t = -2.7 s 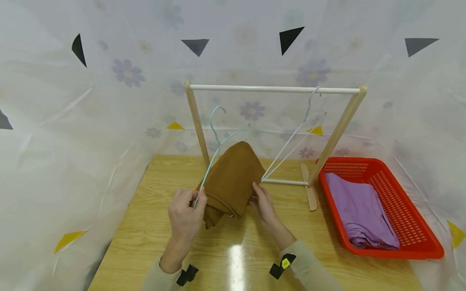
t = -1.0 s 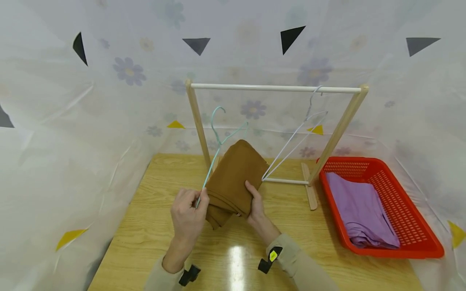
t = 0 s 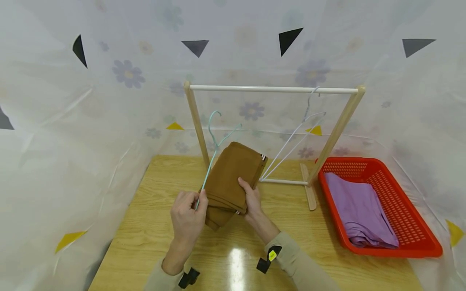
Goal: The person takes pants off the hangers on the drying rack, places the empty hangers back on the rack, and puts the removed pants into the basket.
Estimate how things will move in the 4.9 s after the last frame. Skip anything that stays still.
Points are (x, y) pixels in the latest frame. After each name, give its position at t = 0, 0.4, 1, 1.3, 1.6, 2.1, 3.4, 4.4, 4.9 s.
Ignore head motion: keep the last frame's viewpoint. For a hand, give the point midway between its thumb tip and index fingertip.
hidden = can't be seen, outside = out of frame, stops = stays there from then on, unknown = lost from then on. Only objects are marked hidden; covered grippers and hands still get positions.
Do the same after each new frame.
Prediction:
folded brown pants: (232, 182) (230, 183) (229, 184) (227, 183) (227, 182) (226, 178) (235, 171) (244, 170) (249, 170)
right hand: (242, 177) (240, 174) (237, 173) (234, 172) (232, 170) (233, 166) (246, 154) (265, 152) (271, 153)

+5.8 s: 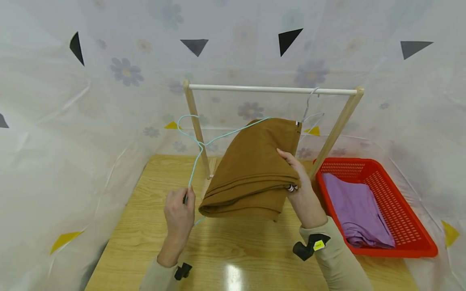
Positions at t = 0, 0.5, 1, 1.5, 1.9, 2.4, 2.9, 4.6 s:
folded brown pants: (253, 171) (251, 171) (253, 175) (255, 176) (255, 178) (257, 178) (259, 180) hidden
left hand: (192, 194) (191, 192) (189, 191) (187, 189) (181, 190) (176, 188) (182, 190) unknown
right hand: (280, 151) (278, 152) (277, 157) (281, 157) (280, 158) (284, 162) (286, 165) unknown

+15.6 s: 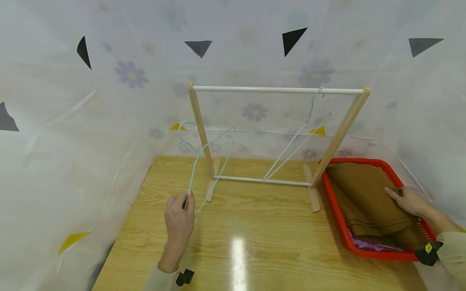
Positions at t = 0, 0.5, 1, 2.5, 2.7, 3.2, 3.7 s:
folded brown pants: (372, 203) (371, 203) (371, 203) (363, 204) (362, 204) (360, 206) hidden

